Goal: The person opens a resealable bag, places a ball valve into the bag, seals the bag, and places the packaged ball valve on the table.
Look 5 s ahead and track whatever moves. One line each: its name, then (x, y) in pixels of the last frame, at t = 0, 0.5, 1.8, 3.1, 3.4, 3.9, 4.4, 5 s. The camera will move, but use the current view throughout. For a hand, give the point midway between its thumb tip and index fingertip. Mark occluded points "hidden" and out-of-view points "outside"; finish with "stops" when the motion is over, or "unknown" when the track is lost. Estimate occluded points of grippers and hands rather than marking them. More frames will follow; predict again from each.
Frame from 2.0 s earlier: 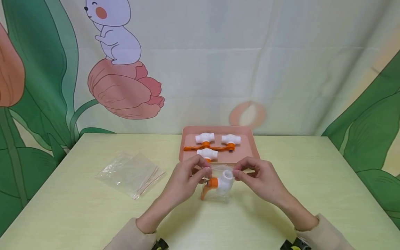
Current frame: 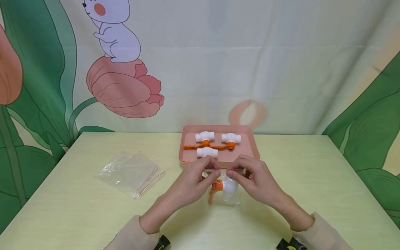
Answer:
ball valve in clear resealable bag: (224, 186) (223, 187) (221, 188) (223, 190) (223, 185) (222, 180) (225, 176) (230, 175)
left hand: (213, 167) (214, 168) (212, 169) (209, 167) (205, 163) (204, 161) (204, 161) (209, 164)
right hand: (220, 169) (220, 169) (218, 171) (228, 166) (228, 163) (219, 173) (216, 174) (223, 173)

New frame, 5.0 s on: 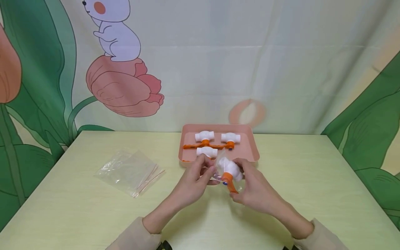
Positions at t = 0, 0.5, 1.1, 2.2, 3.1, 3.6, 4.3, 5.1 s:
ball valve in clear resealable bag: (229, 174) (234, 175) (244, 173) (283, 164) (304, 161) (311, 156) (309, 153) (315, 159)
left hand: (209, 164) (213, 168) (214, 168) (201, 177) (195, 183) (193, 183) (188, 179) (181, 173)
right hand: (222, 173) (226, 173) (237, 172) (271, 163) (293, 159) (298, 156) (286, 158) (259, 174)

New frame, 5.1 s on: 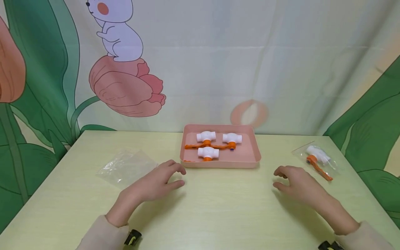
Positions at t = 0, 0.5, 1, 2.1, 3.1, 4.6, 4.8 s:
clear resealable bag: (132, 167) (132, 167) (132, 167) (139, 173) (142, 174) (159, 177) (164, 179)
left hand: (182, 173) (171, 171) (155, 171) (149, 171) (153, 169) (168, 171) (172, 173)
right hand: (261, 174) (257, 178) (258, 181) (258, 183) (257, 183) (247, 181) (246, 180)

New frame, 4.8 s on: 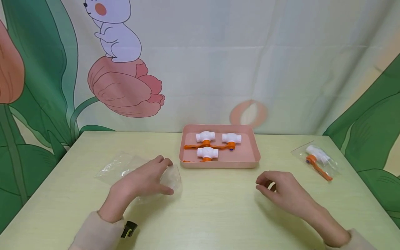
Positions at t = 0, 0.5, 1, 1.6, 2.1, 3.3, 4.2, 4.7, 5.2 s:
clear resealable bag: (161, 181) (178, 185) (193, 190) (206, 196) (211, 197) (212, 195) stops
left hand: (171, 174) (186, 175) (198, 181) (208, 188) (207, 187) (204, 185) (200, 184) (201, 186) (196, 187)
right hand: (246, 180) (239, 182) (225, 188) (215, 192) (219, 190) (215, 184) (214, 181) (212, 186) (213, 186)

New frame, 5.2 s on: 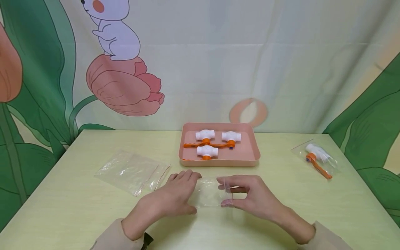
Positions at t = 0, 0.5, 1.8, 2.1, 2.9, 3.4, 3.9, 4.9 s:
left hand: (196, 186) (207, 185) (202, 182) stops
right hand: (212, 185) (211, 186) (230, 159) (230, 150) (228, 135) (228, 137) (229, 138) (230, 133)

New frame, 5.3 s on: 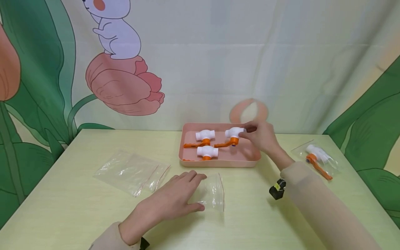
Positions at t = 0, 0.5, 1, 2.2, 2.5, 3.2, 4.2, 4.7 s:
clear resealable bag: (208, 192) (206, 190) (203, 186) (199, 179) (201, 178) (204, 177) stops
white ball valve with orange handle: (234, 135) (241, 134) (246, 133) (238, 157) (234, 162) (227, 168) (220, 172) (218, 173)
left hand: (200, 184) (199, 182) (196, 179) (194, 170) (195, 170) (198, 171) (204, 172) (205, 173)
right hand: (231, 131) (237, 129) (244, 129) (237, 148) (234, 152) (229, 158) (223, 162) (221, 164)

